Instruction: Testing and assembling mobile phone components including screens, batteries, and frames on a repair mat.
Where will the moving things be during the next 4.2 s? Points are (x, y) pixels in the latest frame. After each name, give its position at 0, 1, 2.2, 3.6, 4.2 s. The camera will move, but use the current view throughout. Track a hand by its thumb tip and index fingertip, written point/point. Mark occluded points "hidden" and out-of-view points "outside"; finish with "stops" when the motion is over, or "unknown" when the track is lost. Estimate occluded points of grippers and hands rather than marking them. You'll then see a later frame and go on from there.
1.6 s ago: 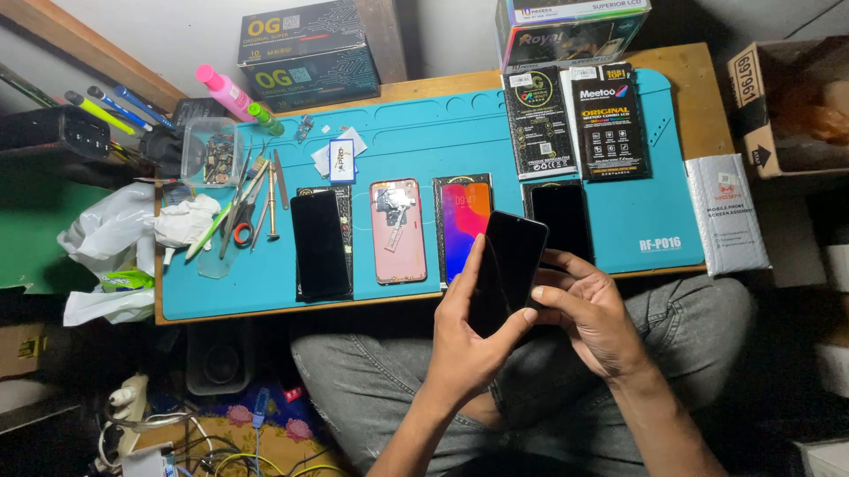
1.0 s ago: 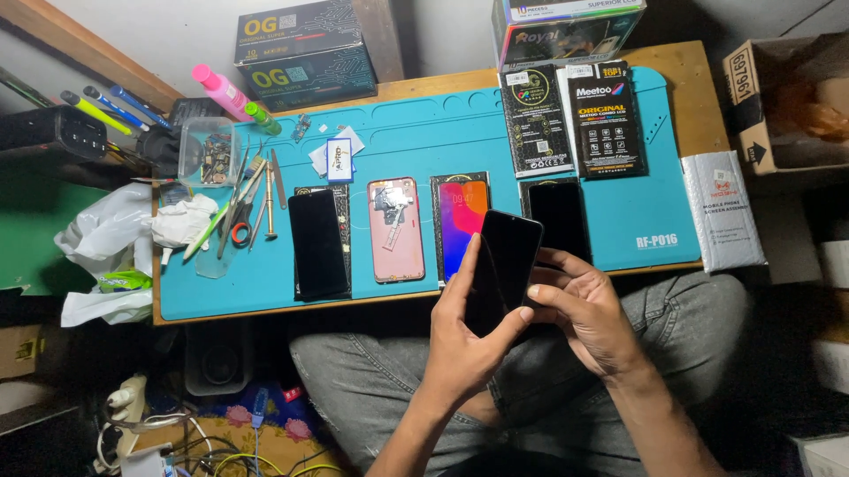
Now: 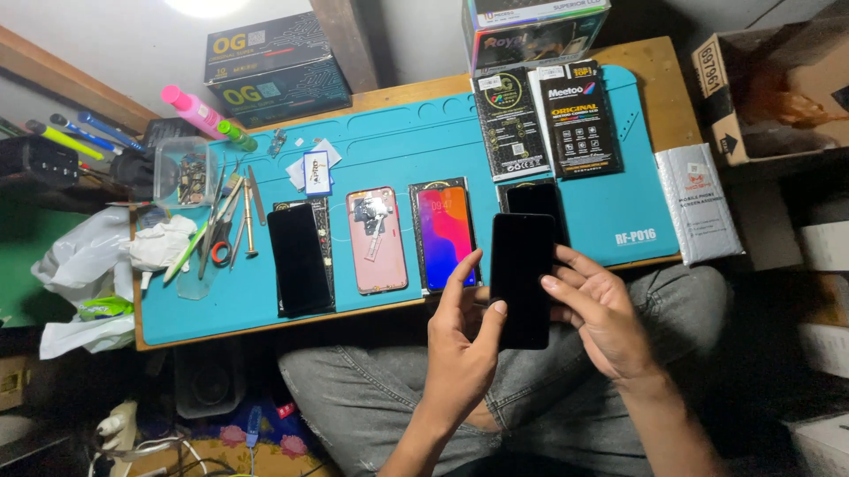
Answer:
black Vivo smartphone: (521, 280) (580, 117) stops
smartphone with exposed battery and colorful display: (446, 236) (446, 236) (455, 225) (454, 289) (456, 290)
left hand: (500, 312)/(482, 253) (495, 318)/(488, 278) (477, 260)/(428, 217) (478, 337)/(436, 263) (479, 336)/(437, 263)
right hand: (551, 286)/(546, 249) (604, 111)/(608, 84) (511, 265)/(513, 232) (496, 304)/(490, 269) (496, 304)/(490, 271)

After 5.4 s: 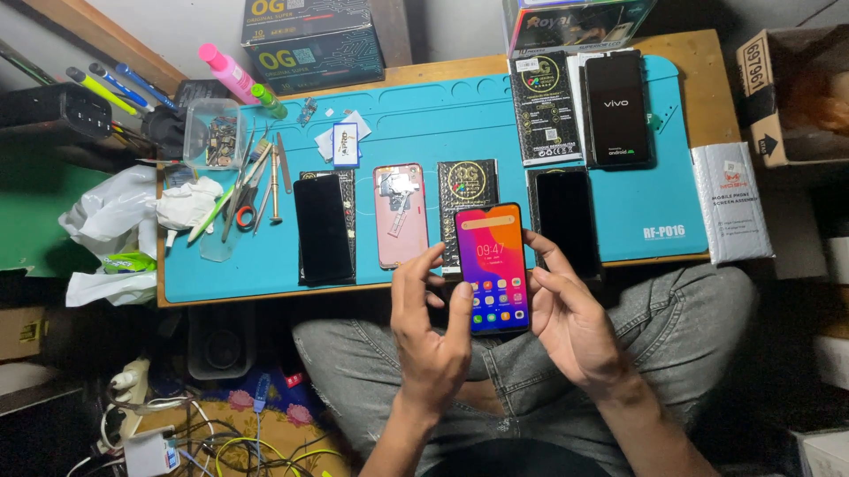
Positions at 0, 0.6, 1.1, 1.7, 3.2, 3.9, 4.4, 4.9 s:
smartphone with exposed battery and colorful display: (494, 269) (512, 254) (509, 257) (507, 256) (510, 253) (507, 245) (504, 232) (497, 242)
left hand: (464, 289)/(443, 245) (503, 327)/(484, 280) (540, 340)/(533, 289) (537, 341)/(527, 291) (526, 339)/(515, 289) (530, 328)/(517, 276) (525, 313)/(514, 262) (526, 309)/(517, 256)
right hand: (540, 277)/(516, 231) (561, 266)/(537, 219) (561, 268)/(533, 221) (556, 270)/(531, 220) (562, 266)/(534, 216) (559, 257)/(532, 208) (558, 242)/(530, 195) (550, 248)/(518, 204)

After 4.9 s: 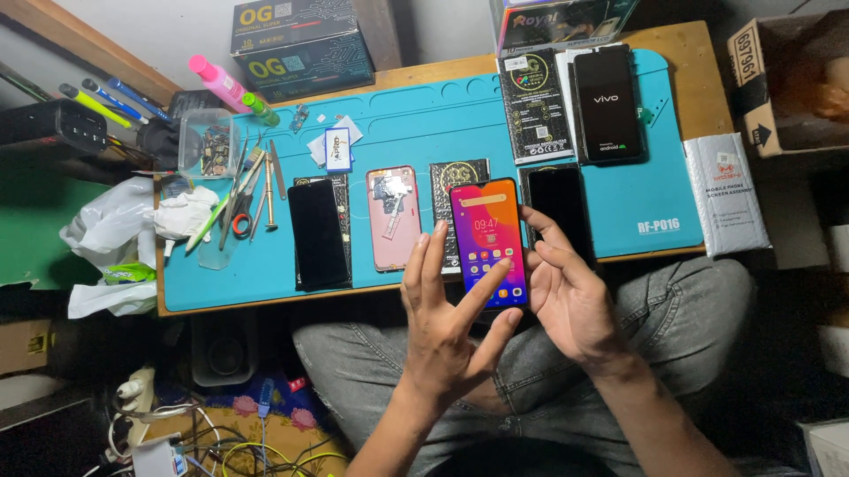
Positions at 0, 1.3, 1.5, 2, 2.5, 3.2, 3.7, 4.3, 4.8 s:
smartphone with exposed battery and colorful display: (490, 245) (476, 273) (479, 268) (490, 259) (487, 263) (491, 253) stops
left hand: (519, 312)/(509, 259) (494, 289)/(483, 237) (509, 300)/(499, 241) (492, 325)/(477, 272) (512, 338)/(502, 279) (509, 321)/(444, 247) (508, 314)/(440, 242) (502, 318)/(443, 238) (489, 319)/(436, 240)
right hand: (542, 250)/(510, 206) (534, 262)/(493, 228) (537, 259)/(496, 224) (550, 252)/(508, 216) (550, 255)/(505, 220) (552, 256)/(513, 212) stops

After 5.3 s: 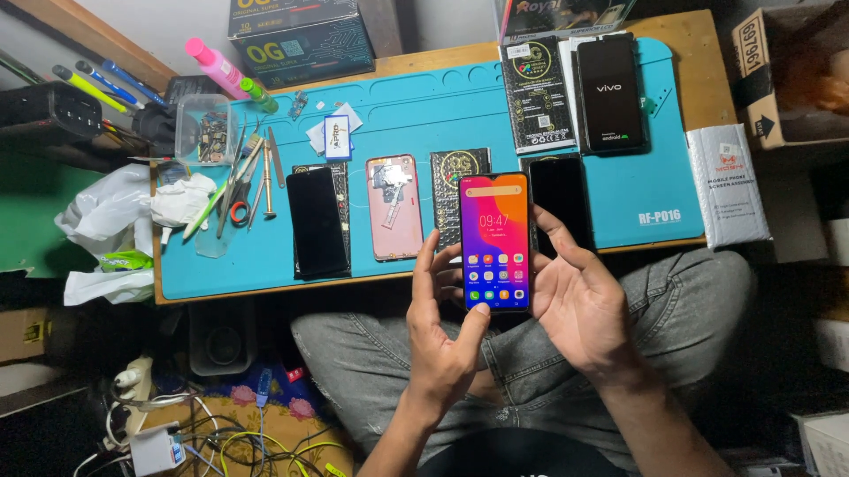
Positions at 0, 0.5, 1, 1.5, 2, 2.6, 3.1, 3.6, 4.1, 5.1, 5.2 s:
smartphone with exposed battery and colorful display: (495, 242) (496, 243) (491, 246) (490, 247) (475, 255) (482, 266) (482, 265) (482, 264) stops
left hand: (482, 314)/(436, 233) (475, 313)/(436, 233) (480, 307)/(439, 230) (491, 309)/(444, 223) (524, 296)/(450, 218) (528, 308)/(464, 221) (527, 307)/(465, 220) (528, 308)/(466, 217) (529, 305)/(466, 216) stops
right hand: (560, 246)/(516, 204) (561, 247)/(518, 204) (557, 251)/(515, 209) (555, 250)/(512, 208) (526, 256)/(503, 222) (519, 258)/(518, 248) (516, 260)/(515, 246) (511, 271)/(514, 244) (512, 269)/(516, 242) stops

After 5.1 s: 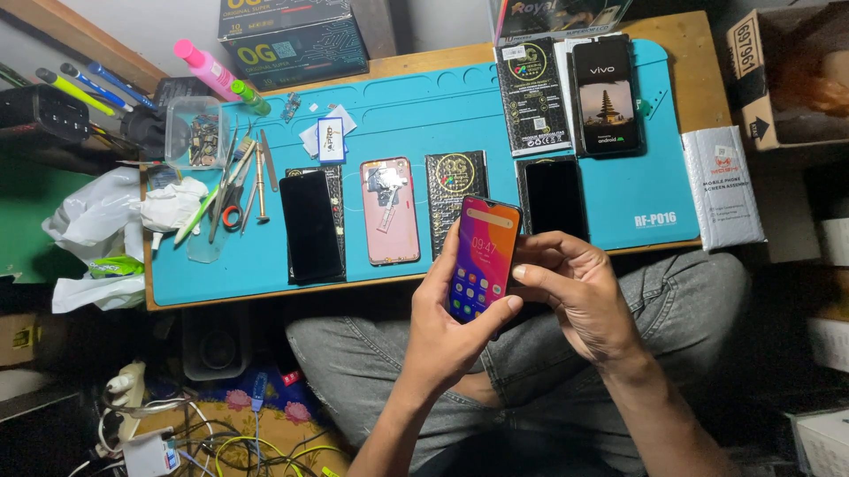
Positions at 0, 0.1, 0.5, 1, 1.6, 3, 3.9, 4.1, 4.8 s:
smartphone with exposed battery and colorful display: (483, 262) (483, 262) (483, 262) (484, 262) (483, 262) (488, 271) (513, 250) stops
left hand: (529, 307)/(466, 215) (529, 307)/(466, 215) (528, 306)/(465, 214) (530, 307)/(467, 215) (529, 308)/(467, 216) (460, 268)/(464, 239) (530, 308)/(512, 262) (531, 320)/(508, 259) (506, 323)/(490, 271)
right hand: (514, 269)/(516, 242) (514, 270)/(516, 243) (514, 270)/(517, 243) (515, 270)/(518, 243) (514, 271)/(519, 244) (524, 264)/(519, 236) (543, 234)/(487, 223) (547, 229)/(482, 219) (544, 225)/(491, 216)

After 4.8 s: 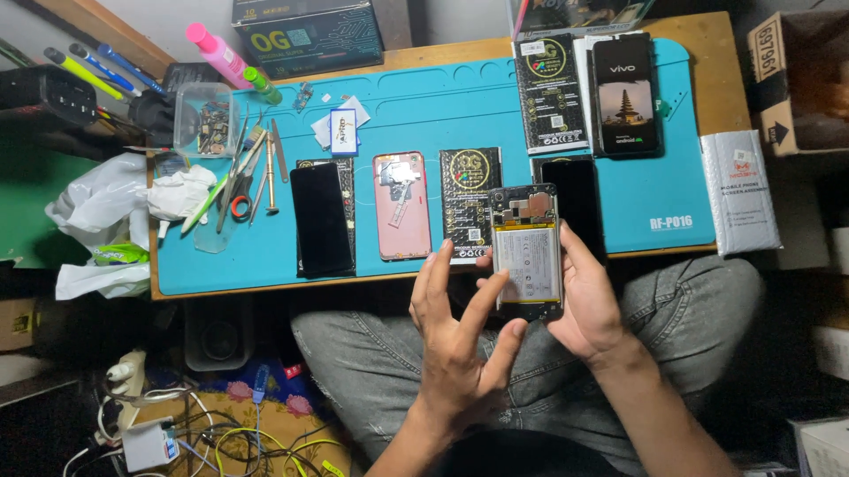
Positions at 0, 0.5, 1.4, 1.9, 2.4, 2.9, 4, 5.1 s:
smartphone with exposed battery and colorful display: (527, 252) (489, 227) (494, 235) (518, 233) (522, 236) (526, 249) (501, 262) (503, 268)
small metal bracket strip: (401, 205) (388, 218) (476, 228) (496, 252) (481, 259) (447, 260) (492, 244) (494, 249)
left hand: (522, 324)/(506, 270) (389, 231)/(389, 223) (470, 239)/(466, 237) (495, 264)/(489, 251) (474, 259)/(477, 256) (443, 272)/(445, 257) (479, 251)/(480, 247) (478, 251)/(469, 234)
right hand: (560, 225)/(506, 215) (490, 224)/(488, 201) (493, 240)/(488, 224) (506, 242)/(504, 237) (531, 227)/(555, 168) (545, 249)/(521, 199) (513, 255)/(519, 215) (517, 242)/(513, 220)

